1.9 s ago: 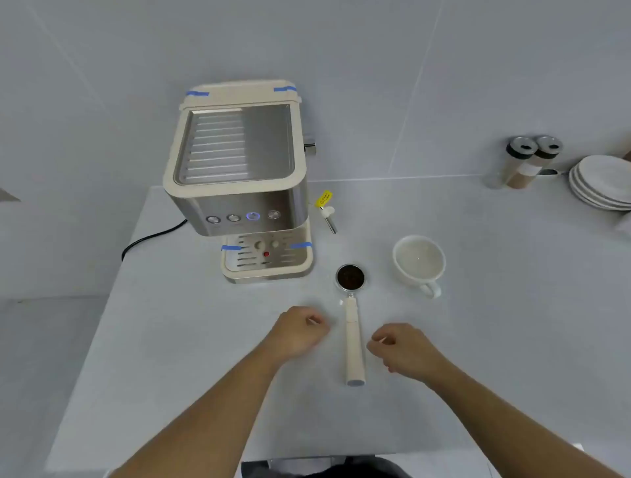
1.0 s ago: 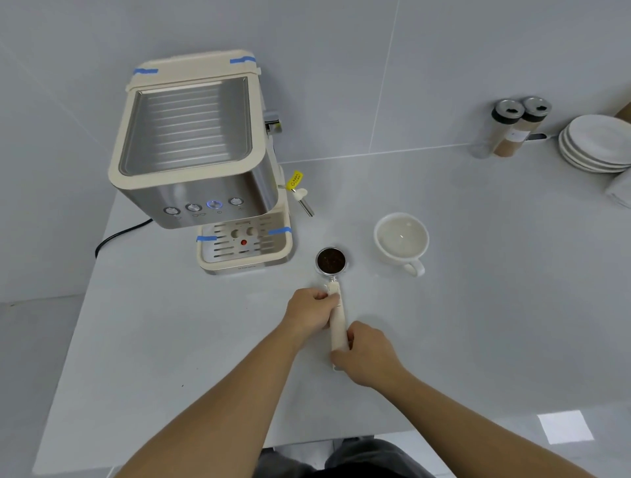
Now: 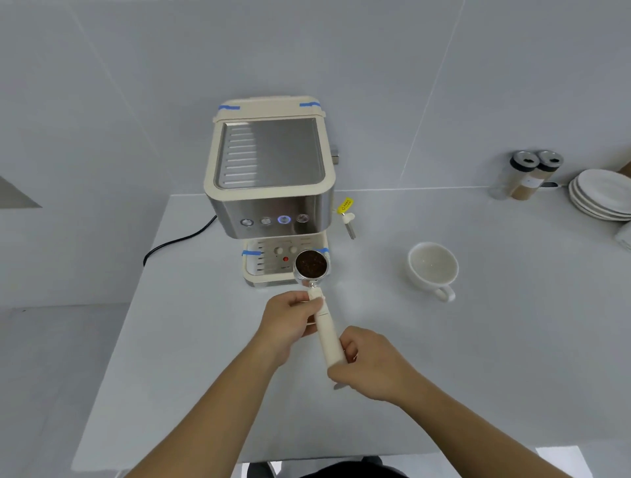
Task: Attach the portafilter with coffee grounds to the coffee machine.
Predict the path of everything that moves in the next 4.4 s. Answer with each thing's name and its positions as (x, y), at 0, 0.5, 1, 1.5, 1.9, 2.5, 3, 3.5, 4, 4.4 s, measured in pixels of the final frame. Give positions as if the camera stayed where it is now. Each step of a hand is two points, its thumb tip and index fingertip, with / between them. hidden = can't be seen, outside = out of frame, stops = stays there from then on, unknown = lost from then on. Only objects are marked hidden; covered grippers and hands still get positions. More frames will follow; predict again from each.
cream-handled portafilter: (324, 317) (288, 318) (280, 319) (288, 314) (284, 304) (280, 282) (275, 269) (267, 260) (262, 258) (252, 254)
left hand: (320, 300)/(321, 299) (288, 299)/(291, 300) (281, 300)/(286, 298) (234, 253)/(236, 251) (260, 187)/(260, 185) (284, 179)/(288, 149) stops
right hand: (332, 372)/(338, 356) (287, 349)/(286, 337) (274, 352)/(272, 335) (284, 344)/(281, 334) (279, 332)/(279, 315) (275, 305)/(273, 294) (267, 294)/(263, 281) (254, 283)/(253, 268) (244, 280)/(245, 265) (230, 270)/(237, 256)

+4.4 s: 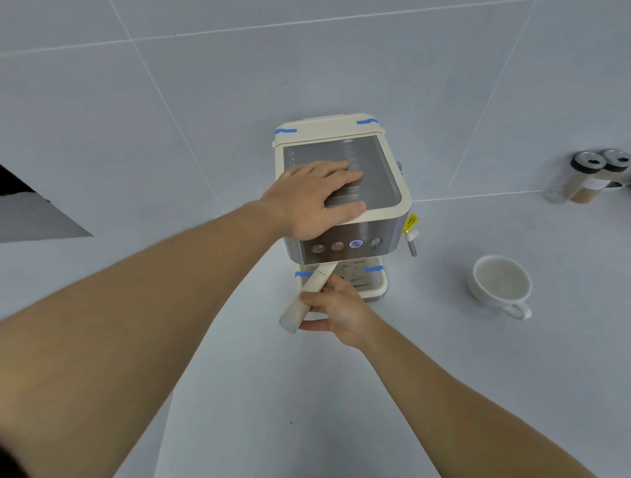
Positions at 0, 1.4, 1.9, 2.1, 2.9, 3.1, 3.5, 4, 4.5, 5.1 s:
cream-handled portafilter: (318, 279) (301, 269) (315, 277) (312, 274) (296, 269) (294, 268) (288, 260) (314, 279) (338, 284) (348, 281)
left hand: (359, 203)/(358, 170) (359, 202)/(359, 169) (360, 202)/(358, 168) (360, 202)/(359, 169) (360, 203)/(358, 169) (360, 203)/(358, 169) (360, 202)/(359, 169) (363, 212)/(360, 171) (358, 230)/(371, 179) (358, 229)/(369, 178)
right hand: (298, 297)/(301, 281) (279, 275)/(292, 264) (289, 293)/(297, 276) (286, 288)/(296, 273) (273, 276)/(288, 267) (271, 273)/(285, 264) (264, 265)/(280, 255) (292, 297)/(299, 275) (319, 309)/(317, 289) (335, 313)/(332, 293)

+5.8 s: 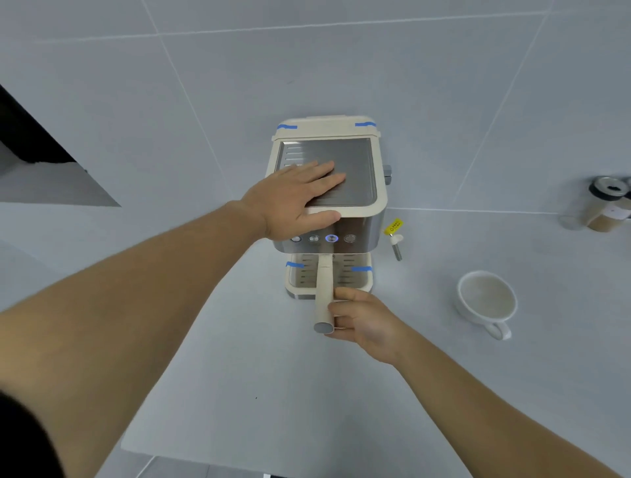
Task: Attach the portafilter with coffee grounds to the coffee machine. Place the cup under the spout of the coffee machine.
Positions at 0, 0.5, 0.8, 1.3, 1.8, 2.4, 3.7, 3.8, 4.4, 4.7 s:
white cup: (486, 299) (486, 299) (486, 299) (486, 299) (486, 296) (466, 299) (354, 280) (352, 279) (348, 271) (346, 269)
left hand: (334, 213)/(337, 175) (367, 243)/(368, 223) (427, 294)/(432, 285) (465, 311)/(465, 307) (488, 304)/(482, 293) (465, 310)/(459, 298) (358, 296)/(347, 284) (359, 297)/(345, 284) (361, 290)/(346, 281) (368, 299)/(351, 282)
right hand: (328, 311)/(315, 296) (428, 297)/(417, 287) (523, 293)/(508, 284) (533, 307)/(527, 301) (514, 301)/(505, 289) (498, 299)/(487, 286) (376, 290)/(366, 266) (374, 290)/(367, 269) (372, 290)/(361, 269) (372, 290)/(358, 268)

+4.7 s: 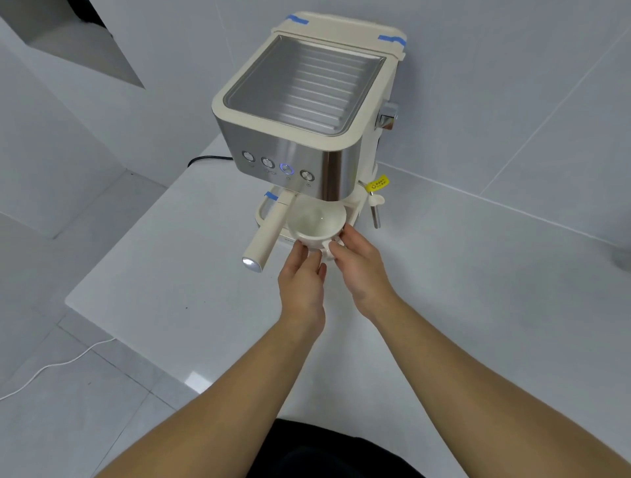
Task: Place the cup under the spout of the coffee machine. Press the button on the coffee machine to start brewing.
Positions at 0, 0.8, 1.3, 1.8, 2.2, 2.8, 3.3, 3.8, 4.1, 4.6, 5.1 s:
left hand: (321, 256)/(313, 233) (320, 237)/(311, 215) (321, 242)/(309, 221) (315, 270)/(319, 255) (244, 252)/(263, 230) (193, 124)/(215, 90) (238, 132)/(264, 85) stops
right hand: (329, 248)/(325, 221) (321, 231)/(317, 208) (322, 236)/(313, 211) (333, 248)/(330, 241) (348, 217)/(338, 214) (295, 117)/(303, 92) (277, 168)/(296, 129) (287, 173)/(307, 125) (290, 173)/(307, 122) (297, 176)/(307, 119) (292, 166)/(307, 116)

